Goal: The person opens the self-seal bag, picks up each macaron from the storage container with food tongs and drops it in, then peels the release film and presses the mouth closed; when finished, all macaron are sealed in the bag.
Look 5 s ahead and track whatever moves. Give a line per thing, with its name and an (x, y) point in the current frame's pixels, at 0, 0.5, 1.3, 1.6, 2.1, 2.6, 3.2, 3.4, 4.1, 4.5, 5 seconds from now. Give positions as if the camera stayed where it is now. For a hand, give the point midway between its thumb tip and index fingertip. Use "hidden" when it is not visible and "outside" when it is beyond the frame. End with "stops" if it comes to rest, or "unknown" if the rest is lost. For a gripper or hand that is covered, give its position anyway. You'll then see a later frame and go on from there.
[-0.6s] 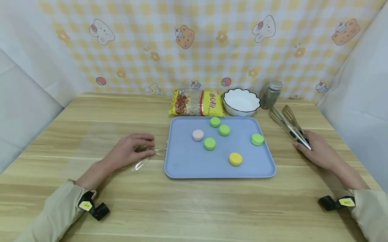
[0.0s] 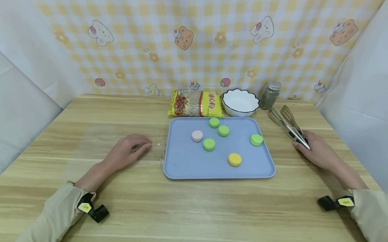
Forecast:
metal food tongs: (292, 129) (296, 123) (295, 127) (292, 139) (289, 144) (290, 144) (279, 139) (266, 136) (224, 133) (205, 132) (194, 137)
green macaron: (256, 140) (256, 140) (256, 140) (256, 140) (256, 140) (256, 139) (244, 132) (230, 131) (193, 131) (178, 131) (170, 138)
left hand: (147, 146) (145, 144) (143, 143) (143, 143) (143, 144) (144, 145) (143, 141) stops
right hand: (298, 137) (302, 135) (310, 135) (309, 144) (305, 148) (305, 148) (295, 143) (281, 141) (237, 137) (218, 136) (206, 142)

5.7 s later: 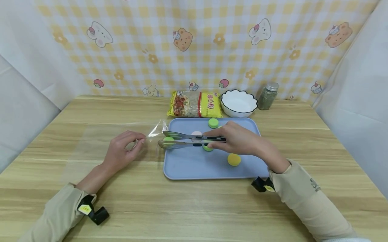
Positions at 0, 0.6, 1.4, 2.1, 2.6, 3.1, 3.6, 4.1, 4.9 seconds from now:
metal food tongs: (192, 141) (190, 141) (187, 142) (183, 134) (181, 141) (182, 133) (172, 142) (171, 137) (170, 141)
green macaron: (169, 141) (166, 142) (161, 144) (158, 134) (159, 144) (160, 132) (150, 141) (145, 139) (141, 150)
left hand: (140, 140) (141, 140) (140, 139) (140, 138) (138, 135) (139, 135) (136, 131) (138, 131) (135, 128)
right hand: (203, 143) (200, 144) (198, 144) (195, 137) (192, 143) (194, 136) (182, 145) (180, 141) (182, 145)

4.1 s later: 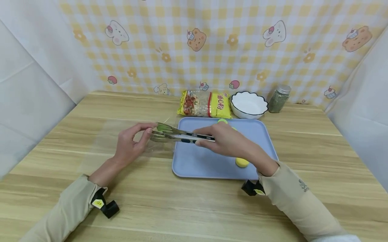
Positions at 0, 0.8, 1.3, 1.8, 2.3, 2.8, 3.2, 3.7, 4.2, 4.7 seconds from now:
metal food tongs: (182, 136) (181, 139) (183, 143) (180, 138) (160, 142) (168, 142) (235, 144) (259, 136) stops
green macaron: (158, 136) (154, 147) (156, 145) (153, 137) (131, 140) (109, 143) stops
left hand: (150, 128) (147, 125) (148, 126) (151, 128) (154, 130) (153, 129) (155, 131) (157, 133) stops
right hand: (191, 140) (192, 143) (192, 146) (190, 142) (168, 145) (178, 145) (245, 148) (272, 140) stops

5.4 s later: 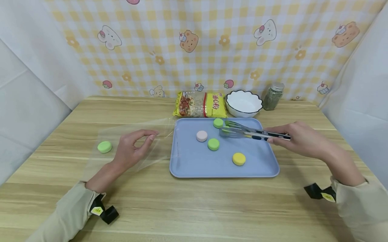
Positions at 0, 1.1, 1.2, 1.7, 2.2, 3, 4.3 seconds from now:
metal food tongs: (253, 133) (250, 135) (250, 134) (251, 134) (253, 130) (213, 134) (192, 144)
green macaron: (226, 130) (222, 132) (221, 132) (222, 130) (220, 125) (179, 132) (164, 145)
right hand: (266, 136) (263, 138) (263, 138) (265, 137) (267, 135) (227, 138) (202, 146)

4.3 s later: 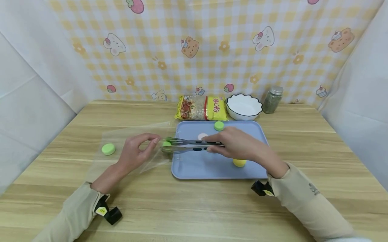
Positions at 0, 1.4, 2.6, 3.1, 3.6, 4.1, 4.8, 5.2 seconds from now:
metal food tongs: (193, 145) (186, 147) (245, 140) stops
right hand: (203, 148) (195, 150) (256, 143) (260, 142) stops

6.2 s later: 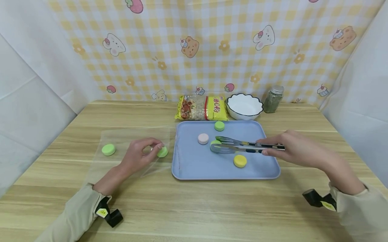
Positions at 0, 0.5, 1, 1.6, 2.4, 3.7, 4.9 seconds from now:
metal food tongs: (246, 147) (238, 144) (202, 145) (196, 147) (179, 144) (167, 153) (203, 139)
green macaron: (216, 146) (205, 141) (172, 146) (170, 150) hidden (144, 158) (146, 161)
left hand: (159, 147) (156, 143) (155, 141) (155, 141) (152, 137) (151, 136) (154, 138)
right hand: (258, 150) (251, 149) (213, 149) (207, 150) (190, 146) (176, 157) (215, 140)

